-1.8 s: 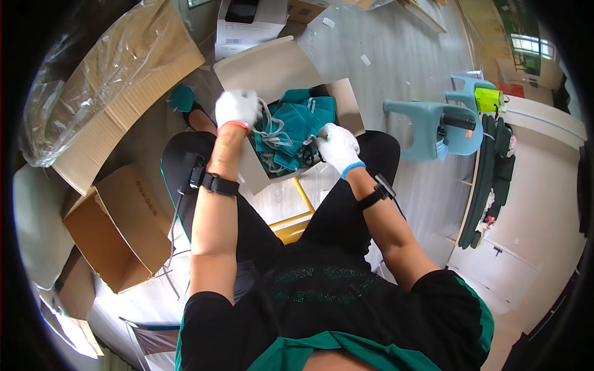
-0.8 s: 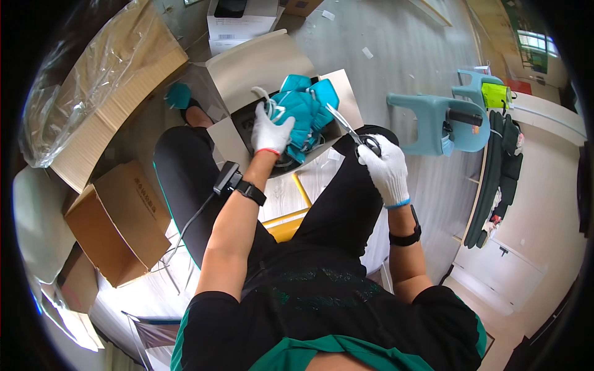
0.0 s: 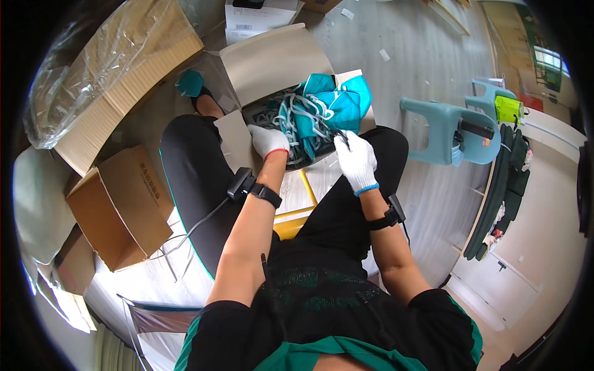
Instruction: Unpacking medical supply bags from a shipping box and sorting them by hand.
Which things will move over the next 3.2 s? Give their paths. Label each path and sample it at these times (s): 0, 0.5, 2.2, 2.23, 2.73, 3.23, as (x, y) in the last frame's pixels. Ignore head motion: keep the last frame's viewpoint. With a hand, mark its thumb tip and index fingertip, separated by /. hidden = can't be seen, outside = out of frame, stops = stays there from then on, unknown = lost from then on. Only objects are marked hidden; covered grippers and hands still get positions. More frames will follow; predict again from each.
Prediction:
black-handled scissors: (338, 135) (332, 143) (325, 163) (323, 166) (335, 172) (334, 176)
bundle of white plastic mask bags: hidden hidden (268, 132) (267, 131) (280, 123) (277, 127)
pile of teal face masks: (320, 111) (319, 116) (340, 119) stops
left hand: (267, 124)/(255, 124) (253, 126)/(252, 129) (259, 114)/(246, 122) (257, 114)/(245, 123) (263, 108)/(259, 103) (306, 123)/(301, 114)
right hand: (338, 138)/(342, 135) (333, 146)/(334, 142) (328, 174)/(312, 175) (325, 172)/(309, 173) (338, 180)/(323, 184) (331, 189)/(323, 193)

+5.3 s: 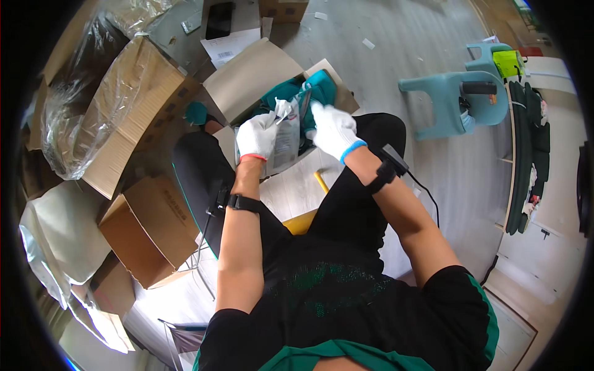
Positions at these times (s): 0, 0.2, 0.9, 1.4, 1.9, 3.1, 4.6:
bundle of white plastic mask bags: (283, 137) (286, 146) (321, 170) (305, 145) (296, 151) (271, 131) (323, 112)
pile of teal face masks: (302, 97) (302, 97) (302, 97) (302, 97) (302, 97) (302, 97) (269, 126)
left hand: (278, 120)/(272, 117) (282, 118)/(281, 111) (322, 141)/(315, 142) (305, 124)/(302, 120) (295, 96)/(292, 110) (275, 96)/(277, 103) (260, 121)/(269, 122)
right hand: (313, 134)/(316, 112) (289, 118)/(282, 107) (310, 109)/(309, 112) (312, 111)/(313, 111) (303, 105)/(294, 114) (354, 100)/(325, 99) (358, 90)/(348, 94)

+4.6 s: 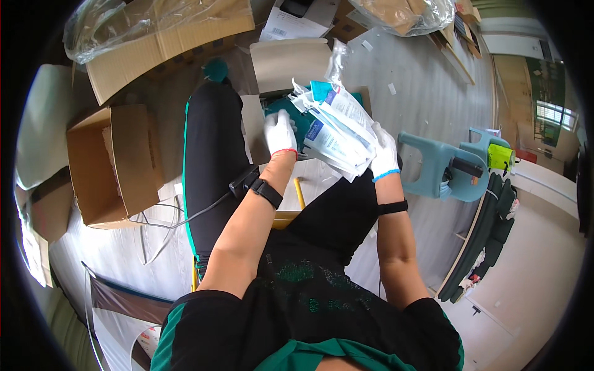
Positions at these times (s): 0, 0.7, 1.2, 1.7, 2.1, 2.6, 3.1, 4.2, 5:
bundle of white plastic mask bags: (338, 128) (360, 131) (377, 134) (359, 137) (359, 138) (390, 139) (394, 161) (389, 143) (387, 144)
pile of teal face masks: (295, 116) (296, 112) (293, 111) (293, 111) (293, 111) (312, 119) (295, 112) stops
left hand: (281, 108)/(287, 113) (278, 91)/(266, 96) (363, 116)/(364, 104) (353, 118)/(351, 109) (351, 117)/(358, 113) (298, 109)/(285, 104) (383, 136)/(375, 124) (375, 195)/(392, 184) (306, 112)/(303, 105)
right hand: (377, 124)/(366, 123) (397, 130)/(383, 126) (387, 121)/(383, 106) (393, 134)/(377, 130) (390, 131)/(380, 130) (413, 146)/(411, 130) (415, 148)/(404, 130) (398, 138)/(398, 124) (390, 135)/(391, 122)

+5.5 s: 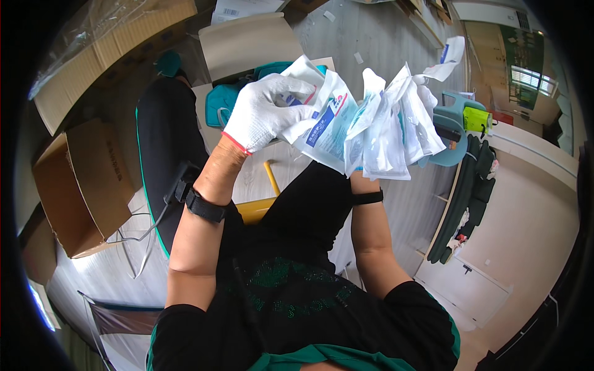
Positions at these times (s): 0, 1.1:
bundle of white plastic mask bags: (360, 122) (324, 131)
left hand: (309, 112)/(306, 90) (294, 113)/(307, 104)
right hand: (362, 113)/(362, 99) (352, 115)/(343, 108)

